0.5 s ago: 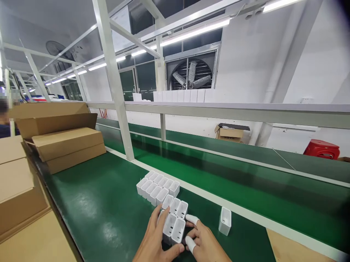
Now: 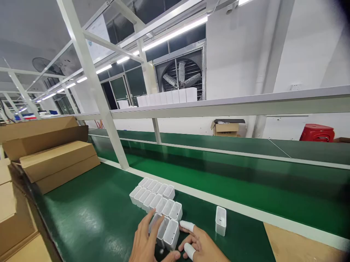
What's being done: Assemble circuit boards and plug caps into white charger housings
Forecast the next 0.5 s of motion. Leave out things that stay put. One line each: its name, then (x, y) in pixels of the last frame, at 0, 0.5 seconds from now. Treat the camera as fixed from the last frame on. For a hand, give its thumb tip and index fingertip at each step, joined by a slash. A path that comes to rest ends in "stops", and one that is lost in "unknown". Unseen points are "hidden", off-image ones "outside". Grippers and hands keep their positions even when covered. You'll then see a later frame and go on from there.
bunch of white charger housings: (166, 224) (170, 213)
left hand: (172, 241)/(164, 217) (174, 216)/(172, 195)
right hand: (180, 247)/(178, 225) (182, 241)/(181, 234)

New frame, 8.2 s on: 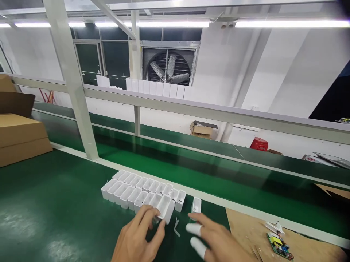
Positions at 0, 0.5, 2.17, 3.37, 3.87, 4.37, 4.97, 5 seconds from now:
small bunch of white charger housings: (164, 209) (168, 220) hidden (168, 207) stops
white charger housing: (196, 207) (196, 207) (194, 208) (207, 234) (204, 234) (201, 236) (199, 232) (199, 232)
circuit board with plug cap: (279, 244) (279, 244) (279, 244) (281, 236) (267, 232) (221, 242) (217, 241) (217, 242)
small white plastic strip: (177, 228) (209, 177) (180, 176) stops
left hand: (160, 220)/(161, 218) (167, 233)/(167, 231) unknown
right hand: (199, 238)/(188, 226) (221, 201)/(213, 191) (201, 214)/(195, 207) (292, 246)/(288, 234) (263, 238)/(259, 218) outside/(264, 246) outside/(211, 219) outside/(211, 217)

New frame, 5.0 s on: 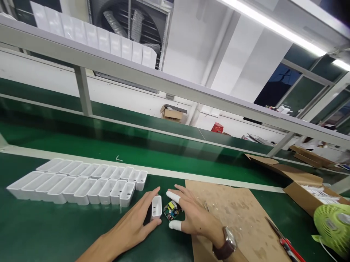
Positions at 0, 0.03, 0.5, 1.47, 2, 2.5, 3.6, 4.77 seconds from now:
white charger housing: (156, 207) (156, 207) (156, 208) (158, 205) (158, 205) (159, 204) (162, 203) (164, 202)
circuit board with plug cap: (171, 210) (172, 211) (171, 205) (167, 202) (168, 202) (169, 201) (167, 196) (159, 200)
left hand: (156, 215)/(158, 188) (155, 215)/(158, 188) (153, 221)/(156, 188) (150, 210)/(159, 186) (152, 210)/(160, 186) (155, 210)/(161, 186) (156, 214)/(150, 182) (155, 199)/(156, 191)
right hand: (178, 226)/(169, 193) (175, 227)/(169, 192) (182, 214)/(172, 195) (178, 213)/(170, 193) (176, 212)/(170, 193) (176, 212)/(171, 192) (172, 211)/(166, 200) (170, 212)/(160, 202)

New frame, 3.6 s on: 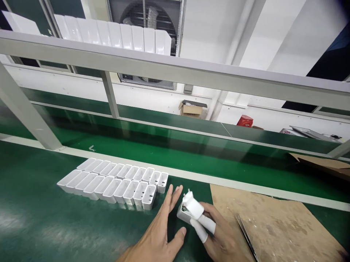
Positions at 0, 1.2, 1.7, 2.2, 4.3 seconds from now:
white charger housing: (185, 213) (185, 211) (186, 211) (190, 214) (202, 185)
circuit board with plug cap: (190, 206) (178, 209) (178, 210) hidden (204, 175)
left hand: (179, 225)/(171, 188) (177, 206)/(177, 195) (177, 206)/(178, 196) (189, 227)/(180, 197) (208, 199)/(203, 175)
right hand: (197, 223)/(189, 211) (194, 223)/(183, 210) (193, 222)/(185, 208) (202, 211)/(189, 210) (169, 232)/(178, 235)

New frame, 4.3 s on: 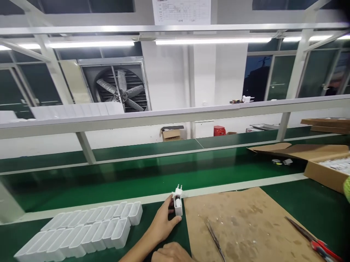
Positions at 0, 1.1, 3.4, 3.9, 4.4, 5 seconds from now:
white charger housing: (135, 213) (135, 213) (135, 213) (135, 213) (159, 239) (154, 241)

